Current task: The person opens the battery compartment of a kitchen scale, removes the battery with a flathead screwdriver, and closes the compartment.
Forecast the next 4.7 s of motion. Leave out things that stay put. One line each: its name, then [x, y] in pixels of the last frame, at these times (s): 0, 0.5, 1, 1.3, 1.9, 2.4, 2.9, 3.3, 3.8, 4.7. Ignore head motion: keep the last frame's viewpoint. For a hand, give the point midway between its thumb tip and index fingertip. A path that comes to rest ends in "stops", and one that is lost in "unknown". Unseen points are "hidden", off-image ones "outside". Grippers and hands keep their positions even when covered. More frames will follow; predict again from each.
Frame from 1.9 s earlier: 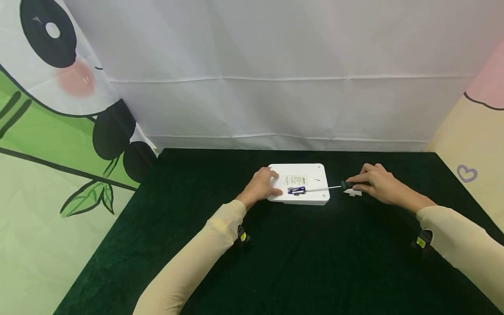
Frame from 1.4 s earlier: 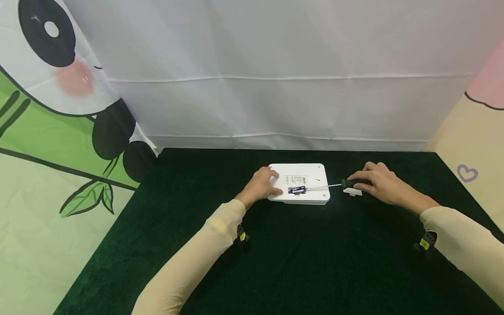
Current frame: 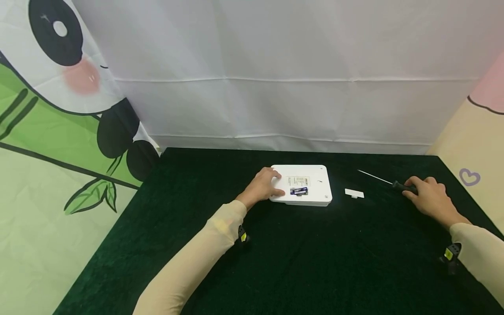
blue and white battery: [299, 190] [299, 190] [299, 190] [299, 190] [299, 189] [302, 188] [322, 186] [353, 188] [382, 192] hidden
right hand: [394, 188] [371, 177] [313, 181] [301, 187] [298, 188] [303, 188] [321, 186] [352, 188] [377, 193] [363, 188]

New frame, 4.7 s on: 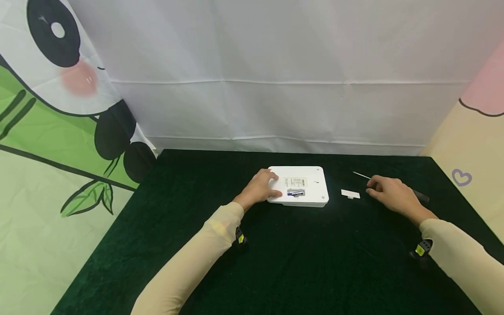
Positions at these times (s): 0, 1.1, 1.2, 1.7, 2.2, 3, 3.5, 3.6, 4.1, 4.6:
blue and white battery: [295, 193] [295, 194] [295, 194] [295, 194] [295, 193] [294, 192] [316, 182] [328, 182] [373, 195] [376, 197]
right hand: [359, 189] [293, 193] [293, 193] [293, 194] [293, 193] [292, 192] [315, 184] [327, 184] [371, 197] [374, 201]

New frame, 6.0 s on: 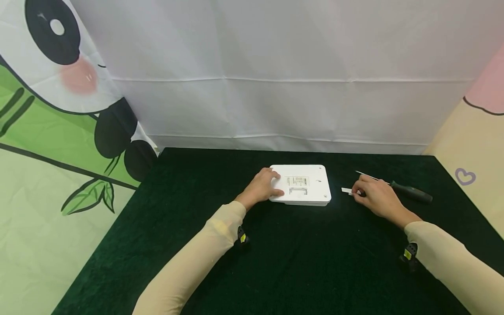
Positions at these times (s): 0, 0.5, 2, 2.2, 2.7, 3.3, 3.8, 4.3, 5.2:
white battery cover: [349, 191] [323, 181] [297, 189] [296, 191] [297, 192] [298, 192] [298, 193] [300, 188] hidden
left hand: [274, 184] [274, 184] [274, 184] [274, 184] [274, 184] [259, 175] stops
right hand: [346, 194] [320, 180] [292, 195] [290, 192] [292, 181] [321, 177] [321, 183] [322, 182] [324, 180]

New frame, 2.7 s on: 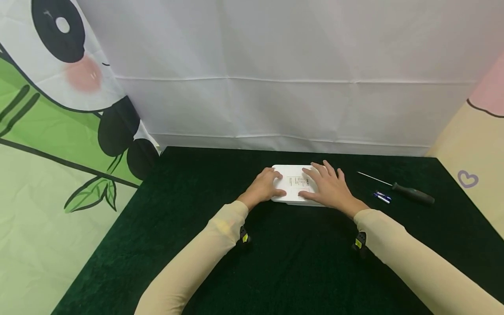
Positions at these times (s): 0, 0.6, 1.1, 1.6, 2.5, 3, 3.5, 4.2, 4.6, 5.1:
white kitchen scale: [302, 185] [300, 185] [301, 185] [303, 184] [304, 182] [304, 177] [303, 171] stops
left hand: [276, 184] [261, 175] [264, 180] [263, 181] [263, 178] [264, 175] [264, 166] [266, 163] [266, 169] [266, 175]
right hand: [294, 181] [323, 177] [323, 184] [324, 183] [326, 181] [328, 177] [325, 172] [324, 172] [324, 173] [323, 179]

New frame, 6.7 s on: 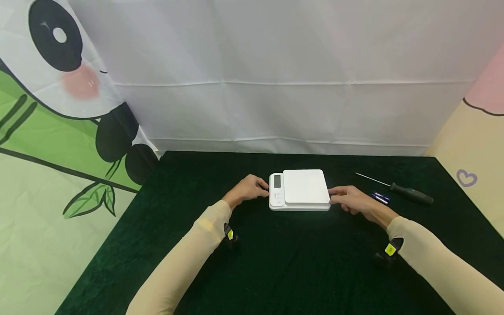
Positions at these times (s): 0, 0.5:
left hand: [261, 190] [264, 175]

